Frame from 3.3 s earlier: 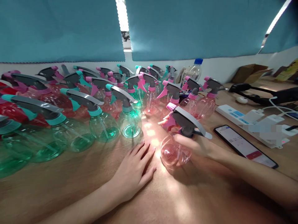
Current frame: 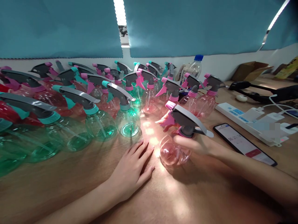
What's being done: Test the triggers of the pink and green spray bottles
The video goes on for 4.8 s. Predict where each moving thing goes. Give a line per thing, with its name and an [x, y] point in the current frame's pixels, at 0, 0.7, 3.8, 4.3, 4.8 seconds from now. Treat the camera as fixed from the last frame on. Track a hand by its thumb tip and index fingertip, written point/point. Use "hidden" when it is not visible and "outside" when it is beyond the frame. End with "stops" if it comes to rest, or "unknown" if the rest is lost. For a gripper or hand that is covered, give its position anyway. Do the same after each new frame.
pink spray bottle with grey head: hidden [179, 139] hidden [179, 157] [160, 120]
left hand: [153, 166]/[155, 148] [154, 166]/[155, 147] [153, 166]/[155, 150] [154, 166]/[155, 149] [147, 159]/[148, 147]

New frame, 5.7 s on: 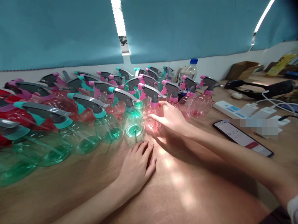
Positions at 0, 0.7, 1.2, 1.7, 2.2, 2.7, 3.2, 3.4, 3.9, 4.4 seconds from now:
pink spray bottle with grey head: [173, 100] [173, 100] [173, 100] [179, 107] [193, 129] [188, 160] [184, 166] [182, 167] [175, 156] [176, 155]
left hand: [153, 158]/[153, 145] [153, 157]/[154, 146] [153, 156]/[154, 145] [154, 156]/[154, 145] [158, 159]/[158, 147] [169, 175]/[159, 141] [172, 178]/[164, 144] [172, 180]/[166, 143] [171, 174]/[160, 140] [170, 173]/[161, 145]
right hand: [150, 115]/[156, 103] [172, 117]/[174, 111] [171, 109]/[178, 97] [172, 113]/[176, 103] [178, 135]/[183, 121] [165, 167]/[169, 145] [160, 156]/[159, 131] [163, 148]/[171, 149] [162, 144]/[173, 145] unknown

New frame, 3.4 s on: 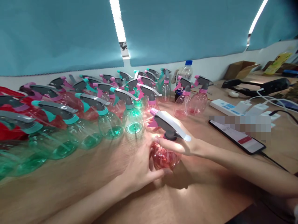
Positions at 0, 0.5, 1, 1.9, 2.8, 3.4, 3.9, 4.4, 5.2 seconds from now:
pink spray bottle with grey head: [167, 146] [164, 140] [164, 137] [164, 132] [163, 129] [164, 130] [164, 129] [164, 130] hidden
left hand: [168, 170]/[162, 137] [167, 165]/[157, 135] [166, 165]/[158, 139] [161, 162]/[159, 144] [158, 158]/[159, 145] stops

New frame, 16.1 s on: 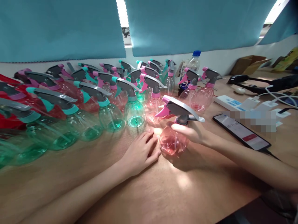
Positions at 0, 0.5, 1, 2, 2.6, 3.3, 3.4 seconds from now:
pink spray bottle with grey head: [177, 130] [178, 131] [181, 125] [172, 98] stops
left hand: [160, 151]/[160, 140] [160, 149]/[159, 139] [160, 148]/[160, 137] [164, 138]/[169, 133] stops
right hand: [172, 124]/[180, 127] [170, 124]/[173, 128] [181, 135]/[181, 121] [168, 99]/[174, 92] [194, 94]/[198, 91] [186, 95]/[190, 90] [187, 96]/[191, 90]

